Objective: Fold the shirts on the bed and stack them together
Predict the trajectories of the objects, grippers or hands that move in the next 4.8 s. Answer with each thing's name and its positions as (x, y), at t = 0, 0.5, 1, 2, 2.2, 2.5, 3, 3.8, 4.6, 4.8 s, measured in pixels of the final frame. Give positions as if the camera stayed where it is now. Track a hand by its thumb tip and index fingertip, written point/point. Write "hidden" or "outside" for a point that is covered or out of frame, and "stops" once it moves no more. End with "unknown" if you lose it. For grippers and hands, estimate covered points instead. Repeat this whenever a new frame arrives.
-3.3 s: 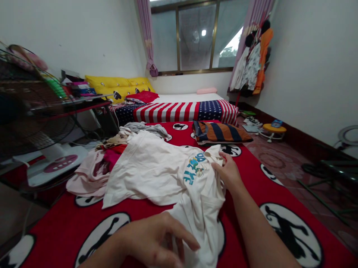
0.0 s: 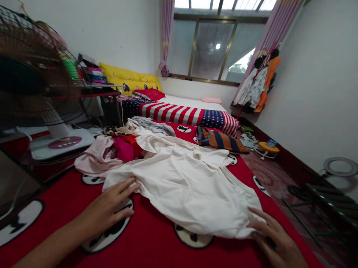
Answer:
white T-shirt with blue print: (185, 186) (186, 187) (183, 167) (181, 170) (177, 200) (179, 205) (184, 201) (180, 205) (180, 198) (177, 195)
left hand: (130, 206)/(140, 186) (133, 186)/(138, 185) (140, 152)/(139, 153) unknown
right hand: (252, 233)/(248, 226) (262, 240)/(255, 231) (255, 180)/(254, 179) (262, 206)/(257, 209) (274, 256)/(270, 257) (252, 213)/(248, 212) (225, 170)/(229, 164) (216, 171)/(219, 167) (221, 161)/(227, 156) (222, 160)/(231, 153)

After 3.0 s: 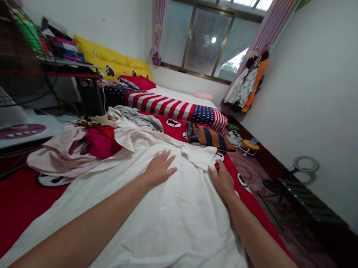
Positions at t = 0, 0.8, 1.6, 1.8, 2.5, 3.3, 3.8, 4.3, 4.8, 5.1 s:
white T-shirt with blue print: (168, 201) (164, 205) (165, 198) (160, 196) (161, 198) (153, 202) (157, 209) (158, 209) (161, 205) (159, 204)
left hand: (176, 169)/(175, 158) (177, 170)/(177, 158) (162, 154)/(165, 150) (141, 138)/(143, 128) (132, 139)/(135, 137) unknown
right hand: (212, 169)/(216, 162) (203, 169)/(207, 165) (209, 160)/(215, 155) (210, 159)/(219, 152) (225, 162)/(227, 159) (221, 162)/(224, 159) unknown

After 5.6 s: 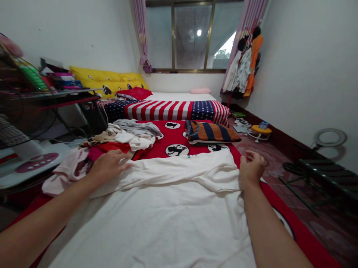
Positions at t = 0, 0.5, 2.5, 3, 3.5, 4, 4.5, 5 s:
white T-shirt with blue print: (168, 208) (167, 205) (170, 189) (169, 189) (172, 164) (172, 165) (160, 162) (158, 164)
left hand: (131, 163)/(130, 158) (127, 149)/(129, 148) (96, 238)/(104, 239) (94, 233)/(101, 234) (130, 151)/(132, 152) (156, 158)/(158, 157) (189, 178)/(191, 165) (189, 178)/(193, 166)
right hand: (243, 157)/(244, 151) (217, 147)/(219, 150) unknown

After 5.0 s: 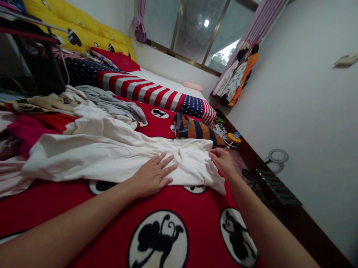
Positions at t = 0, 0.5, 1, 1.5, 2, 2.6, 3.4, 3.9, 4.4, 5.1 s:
white T-shirt with blue print: (134, 158) (133, 157) (139, 156) (152, 155) (157, 159) (160, 160) (163, 162) (163, 162) (161, 161) (164, 161)
left hand: (171, 180)/(177, 167) (171, 180)/(177, 166) (171, 183)/(177, 167) (170, 183)/(175, 167) (86, 106)/(80, 103) (91, 124)/(89, 121) (86, 155)/(87, 154) (97, 160)/(99, 162) (85, 143)/(94, 141) (74, 179)/(85, 156)
right hand: (207, 153)/(207, 154) (223, 188)/(226, 189) (205, 166)/(205, 157) (174, 163)/(172, 155) stops

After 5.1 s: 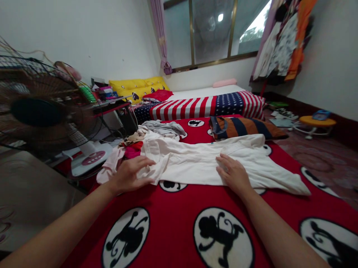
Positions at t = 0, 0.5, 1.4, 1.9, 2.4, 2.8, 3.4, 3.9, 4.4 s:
white T-shirt with blue print: (207, 162) (205, 162) (229, 162) (228, 163) (241, 164) (246, 164) (242, 164) (238, 163) (247, 165)
left hand: (153, 177)/(155, 163) (143, 151)/(142, 149) (213, 141)/(209, 137) (201, 158)/(197, 150) (207, 161)/(198, 149) (209, 168)/(211, 156) (211, 169)/(212, 169) (212, 170)/(209, 154) (210, 171)/(216, 158)
right hand: (219, 166)/(216, 159) (219, 166)/(216, 159) (210, 175)/(207, 152) (237, 155)/(241, 151) (272, 157)/(287, 148) (278, 156)/(290, 146) (252, 142)/(252, 138) (235, 134)/(236, 135) (258, 138)/(256, 138)

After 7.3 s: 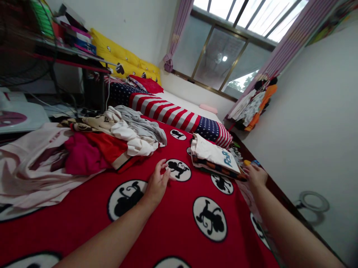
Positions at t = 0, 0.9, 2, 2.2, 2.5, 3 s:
left hand: (169, 168)/(165, 161) (168, 173)/(168, 161) (147, 132)/(149, 124) (145, 136)/(143, 130) (144, 127)/(143, 126) (224, 207)/(226, 184)
right hand: (247, 161)/(246, 162) (185, 203)/(187, 193) (181, 206)/(178, 199) stops

